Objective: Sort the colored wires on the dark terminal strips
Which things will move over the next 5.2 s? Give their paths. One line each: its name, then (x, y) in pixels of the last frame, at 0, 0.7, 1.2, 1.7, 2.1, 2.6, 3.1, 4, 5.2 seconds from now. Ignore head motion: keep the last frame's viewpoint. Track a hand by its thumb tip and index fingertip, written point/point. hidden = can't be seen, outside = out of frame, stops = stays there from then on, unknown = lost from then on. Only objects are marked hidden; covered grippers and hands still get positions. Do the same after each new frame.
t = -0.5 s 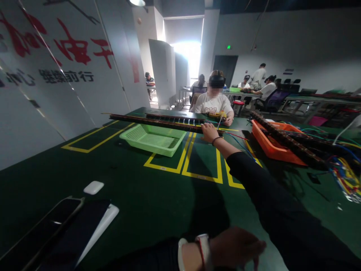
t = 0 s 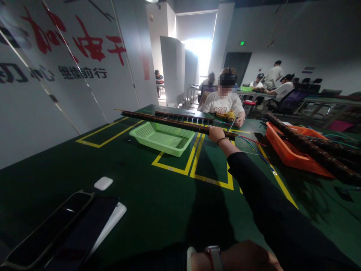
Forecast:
long dark terminal strip with blue, red and yellow-green wires: (176, 125) (175, 134) (176, 176) (165, 182) (178, 189) (179, 187) (176, 189) (174, 195) (174, 198)
right hand: (210, 132)/(211, 130) (219, 144)/(220, 140) (226, 190)/(225, 184) (208, 210)/(215, 194) (280, 238)/(263, 221) (289, 239)/(284, 235) (268, 233)/(269, 237) (261, 233)/(267, 238) (283, 252)/(283, 252)

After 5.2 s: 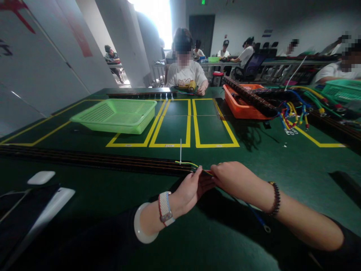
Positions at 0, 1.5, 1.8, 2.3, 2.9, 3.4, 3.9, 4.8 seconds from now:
long dark terminal strip with blue, red and yellow-green wires: (97, 160) (100, 161) (101, 159) (103, 157) (105, 156) (102, 157) stops
left hand: (204, 168)/(209, 172) (205, 169)/(214, 172) (203, 168)/(212, 173) (206, 169)/(213, 173) (206, 169)/(214, 169) (212, 178)/(223, 185) (213, 177)/(223, 185) (211, 175)/(221, 184)
right hand: (216, 176)/(217, 177) (219, 170)/(226, 175) (217, 166)/(224, 170) (216, 163)/(223, 165) (222, 181)/(211, 171) (224, 173)/(209, 172) (221, 167)/(217, 165) (205, 170)/(206, 170)

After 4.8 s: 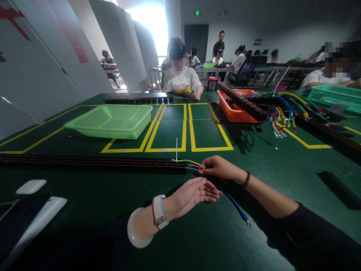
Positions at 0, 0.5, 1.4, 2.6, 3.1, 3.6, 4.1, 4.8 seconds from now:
left hand: (206, 179)/(215, 187) (205, 178)/(215, 184) (197, 170)/(202, 173) (199, 170)/(209, 177) (199, 171)/(209, 177) (201, 173)/(209, 177) stops
right hand: (200, 173)/(201, 173) (199, 170)/(205, 172) (198, 183)/(195, 175) (210, 160)/(211, 161) (207, 160)/(207, 161) (212, 187)/(209, 179) (214, 169)/(213, 170) (211, 194)/(211, 189)

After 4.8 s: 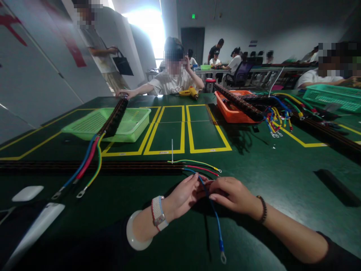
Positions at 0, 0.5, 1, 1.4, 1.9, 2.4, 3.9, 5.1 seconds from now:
left hand: (200, 175)/(205, 179) (203, 177)/(207, 181) (208, 183)/(209, 191) (206, 182)/(210, 191) (207, 182)/(211, 190) (201, 175)/(213, 181) (196, 171)/(203, 176) (197, 172)/(205, 175)
right hand: (211, 195)/(211, 190) (217, 186)/(206, 178) (218, 188)/(207, 181) (204, 165)/(200, 160) (198, 174)/(199, 176) (199, 174)/(204, 177) (209, 183)/(208, 182) (205, 176)/(218, 181)

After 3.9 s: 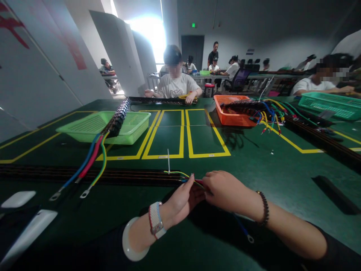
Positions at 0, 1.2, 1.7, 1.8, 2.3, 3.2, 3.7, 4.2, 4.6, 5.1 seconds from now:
left hand: (195, 176)/(202, 181) (196, 178)/(204, 181) (196, 178)/(204, 182) (196, 178)/(203, 185) (195, 178)/(203, 185) (201, 182)/(210, 188) (205, 189)/(214, 192) (206, 188)/(210, 198) (205, 186)/(209, 199) (202, 183)/(211, 195)
right hand: (208, 189)/(208, 188) (204, 182)/(218, 187) (206, 175)/(215, 177) (205, 173)/(215, 176) (202, 174)/(214, 178) (217, 187)/(205, 185) (210, 188)/(203, 187) (205, 169)/(202, 165) (198, 173)/(194, 173) (199, 182)/(198, 182)

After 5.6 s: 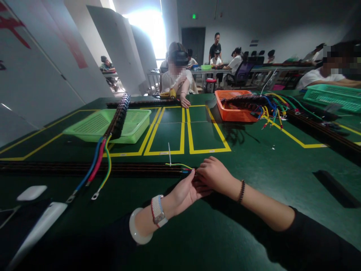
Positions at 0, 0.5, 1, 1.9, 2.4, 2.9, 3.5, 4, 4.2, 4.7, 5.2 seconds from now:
long dark terminal strip with blue, red and yellow-green wires: (91, 169) (90, 167) (90, 168) (89, 168) (90, 168) (90, 168) (90, 166) (88, 166) (89, 166) (89, 165) (87, 163)
left hand: (197, 171)/(206, 176) (198, 170)/(200, 172) (198, 171)/(202, 172) (199, 169)/(205, 174) (199, 169)/(206, 175) (199, 171)/(204, 175) (198, 169)/(204, 175) (197, 169)/(202, 176) (198, 169)/(202, 175) (199, 169)/(209, 176) (208, 177)/(202, 202)
right hand: (198, 175)/(202, 177) (201, 179)/(199, 176) (204, 186)/(205, 182) (211, 161)/(213, 162) (207, 162)/(211, 163) (204, 181)/(214, 181) (207, 167)/(213, 171) (203, 169)/(214, 171) (201, 185)/(207, 175) (220, 182)/(210, 179) (218, 181)/(212, 185)

